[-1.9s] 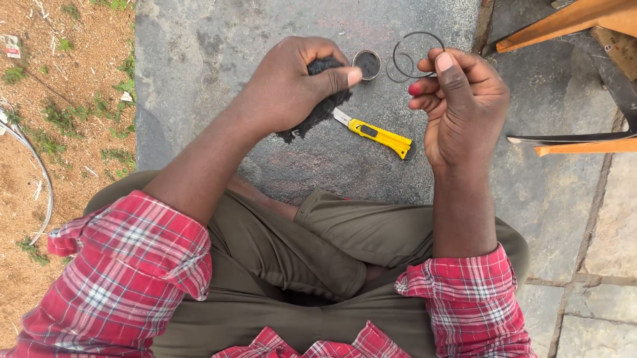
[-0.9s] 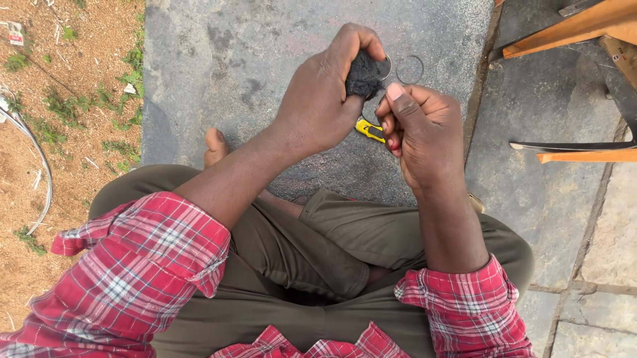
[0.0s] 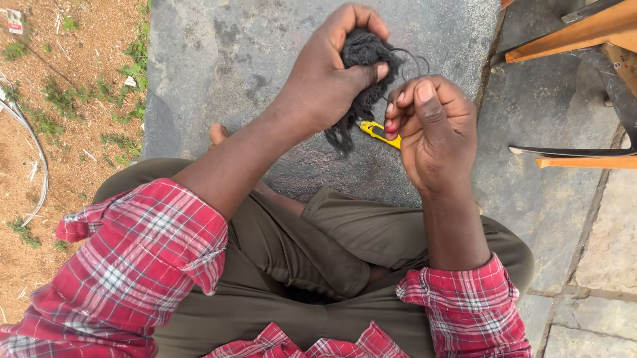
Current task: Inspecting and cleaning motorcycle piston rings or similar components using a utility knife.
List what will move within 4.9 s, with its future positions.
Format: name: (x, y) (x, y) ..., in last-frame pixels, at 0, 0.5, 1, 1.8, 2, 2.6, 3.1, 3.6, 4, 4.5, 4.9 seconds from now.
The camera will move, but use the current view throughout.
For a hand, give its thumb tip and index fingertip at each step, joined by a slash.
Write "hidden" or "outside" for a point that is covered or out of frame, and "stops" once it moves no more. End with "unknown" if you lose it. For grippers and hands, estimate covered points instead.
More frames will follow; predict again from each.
black stringy cleaning rag: (362, 87) (379, 82) (380, 91) (329, 55) (327, 61) (363, 102) (374, 72) (366, 82) (379, 103) (369, 146) (366, 139)
large thin metal piston ring: (398, 74) (386, 100) (388, 97) (431, 84) (410, 104) (414, 70) (405, 90) (391, 111) (463, 81) (445, 69) (462, 80)
left hand: (386, 66)/(382, 33) (383, 85)/(396, 69) (371, 84)/(391, 67) (353, 35)/(349, 15) (332, 14)/outside (366, 93)/(369, 43) (385, 89)/(392, 43) (383, 96)/(387, 56) (400, 108)/(403, 77) (407, 111)/(376, 135) (409, 106)/(417, 100)
right hand: (429, 87)/(407, 103) (410, 86)/(392, 108) (412, 88)/(399, 93) (472, 70)/(457, 91) (429, 82)/(422, 102) (448, 80)/(426, 88) (437, 85)/(416, 113) (429, 86)/(412, 115) (512, 71)/(475, 94) (483, 82)/(450, 82) (495, 74)/(464, 84)

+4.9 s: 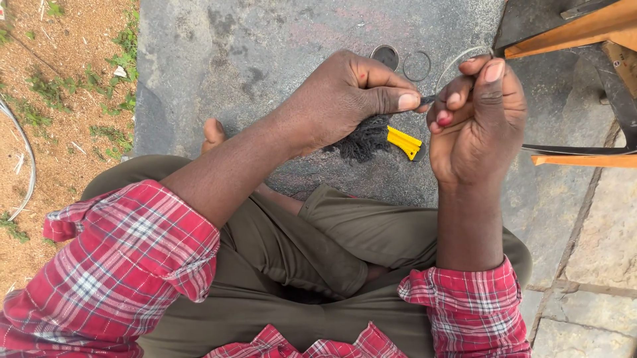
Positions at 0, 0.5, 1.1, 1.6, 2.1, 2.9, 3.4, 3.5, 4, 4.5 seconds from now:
black stringy cleaning rag: (364, 135) (353, 120) (369, 131) (357, 112) (375, 137) (437, 107) (393, 113) (400, 118) (407, 101) (376, 141)
large thin metal piston ring: (466, 74) (433, 109) (440, 69) (421, 60) (376, 25) (388, 65) (415, 75) (417, 87) (407, 95) (397, 95)
left hand: (410, 101)/(418, 94) (400, 98)/(394, 91) (406, 113)/(414, 76) (390, 78)/(395, 71) (350, 11)/(357, 17) (383, 62)/(379, 57) (403, 87)/(397, 83) (409, 99)/(400, 97) (406, 123)/(416, 115) (400, 109)/(406, 103)
right hand: (501, 68)/(468, 78) (455, 78)/(436, 101) (479, 69)/(447, 81) (385, 96)/(364, 68) (406, 97)/(389, 110) (483, 67)/(453, 69) (413, 88)/(401, 73) (415, 84)/(407, 76) (402, 92)/(400, 88) (392, 86)/(385, 89)

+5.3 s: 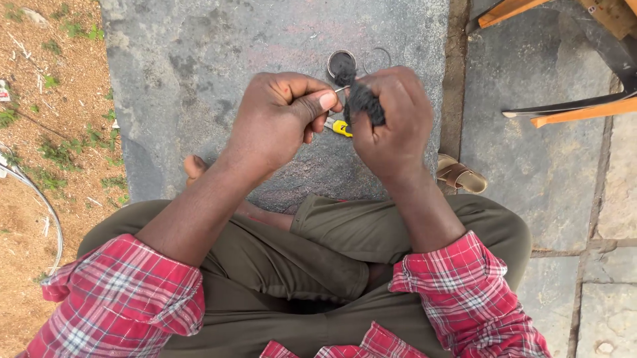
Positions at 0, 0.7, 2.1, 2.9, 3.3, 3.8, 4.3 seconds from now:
black stringy cleaning rag: (364, 102) (357, 88) (358, 103) (337, 129) (349, 131) (331, 159) (325, 163)
large thin metal piston ring: (338, 94) (331, 99) (309, 86) (342, 86) (346, 96) (335, 106) (339, 110)
left hand: (332, 97)/(338, 106) (335, 107)/(331, 120) (291, 65)/(303, 85) (331, 92)/(335, 103) (346, 104)/(350, 115) (344, 107)/(348, 117) (347, 108)/(347, 122)
right hand: (361, 90)/(365, 89) (336, 83)/(361, 99) (354, 101)/(345, 82) (349, 100)/(340, 84) (346, 96)/(345, 94) (339, 109)/(333, 111) (344, 94)/(345, 92)

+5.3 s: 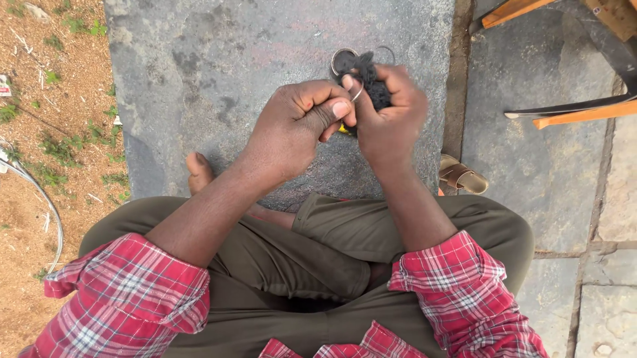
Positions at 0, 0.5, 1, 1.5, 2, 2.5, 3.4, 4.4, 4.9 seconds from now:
black stringy cleaning rag: (370, 87) (377, 87) (389, 82) (362, 113) (404, 94) (455, 132) (409, 107) (351, 110) (361, 108)
large thin metal piston ring: (344, 93) (343, 88) (340, 87) (363, 97) (365, 100) (396, 141) (345, 85) (335, 88) (330, 88)
left hand: (348, 100)/(349, 121) (352, 98)/(351, 110) (340, 117)/(359, 91) (355, 119)/(368, 123) (363, 133)/(370, 127) (374, 159)/(403, 150) (341, 82)/(349, 105) (339, 101)/(341, 121) (333, 85)/(334, 72)
right hand: (348, 80)/(358, 76) (357, 80)/(380, 77) (369, 79)/(383, 70) (370, 80)/(368, 77) (385, 88)/(400, 78) (443, 148)/(461, 121) (406, 74)/(411, 62) (346, 101)/(352, 82) (361, 82)/(366, 77)

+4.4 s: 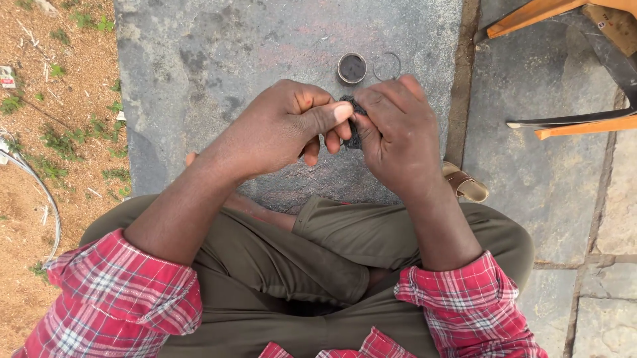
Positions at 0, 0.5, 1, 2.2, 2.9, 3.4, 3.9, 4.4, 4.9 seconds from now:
black stringy cleaning rag: (353, 121) (364, 119) (391, 122) (379, 114) (343, 98) (344, 94) (346, 90) (376, 106) hidden
large thin metal piston ring: (338, 98) (333, 99) (326, 92) (312, 93) (303, 95) (316, 93) (312, 107) (337, 118) (332, 95)
left hand: (342, 113)/(344, 132) (336, 96)/(338, 83) (330, 88)/(330, 84) (314, 78)/(316, 90) (303, 69)/(307, 82) (321, 82)/(318, 98) (316, 83)/(317, 101) (348, 117)/(332, 131) (315, 68)/(322, 84)
right hand: (349, 112)/(355, 94) (365, 94)/(369, 88) (375, 92)/(374, 75) (359, 95)/(359, 90) (353, 104)/(343, 90) (354, 96)/(347, 88) (367, 86)/(357, 74) (367, 74)/(363, 73) (336, 117)/(331, 108)

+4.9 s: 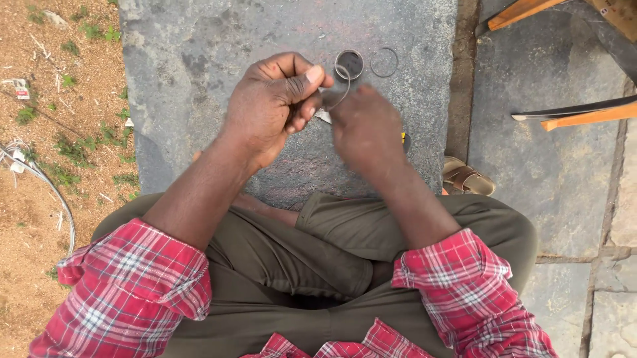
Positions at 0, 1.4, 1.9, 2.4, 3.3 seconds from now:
black stringy cleaning rag: hidden (372, 118) (323, 170) (355, 122) (374, 86)
large thin metal piston ring: (328, 88) (333, 123) (328, 97) (320, 130) (320, 110)
left hand: (312, 63)/(319, 79) (343, 116)/(325, 129) (331, 107)/(328, 115) (335, 120)/(320, 134) (343, 117)/(330, 127)
right hand: (334, 112)/(329, 103) (348, 94)/(353, 89) (312, 128)/(314, 125) (339, 94)/(340, 91) (359, 57)/(355, 62)

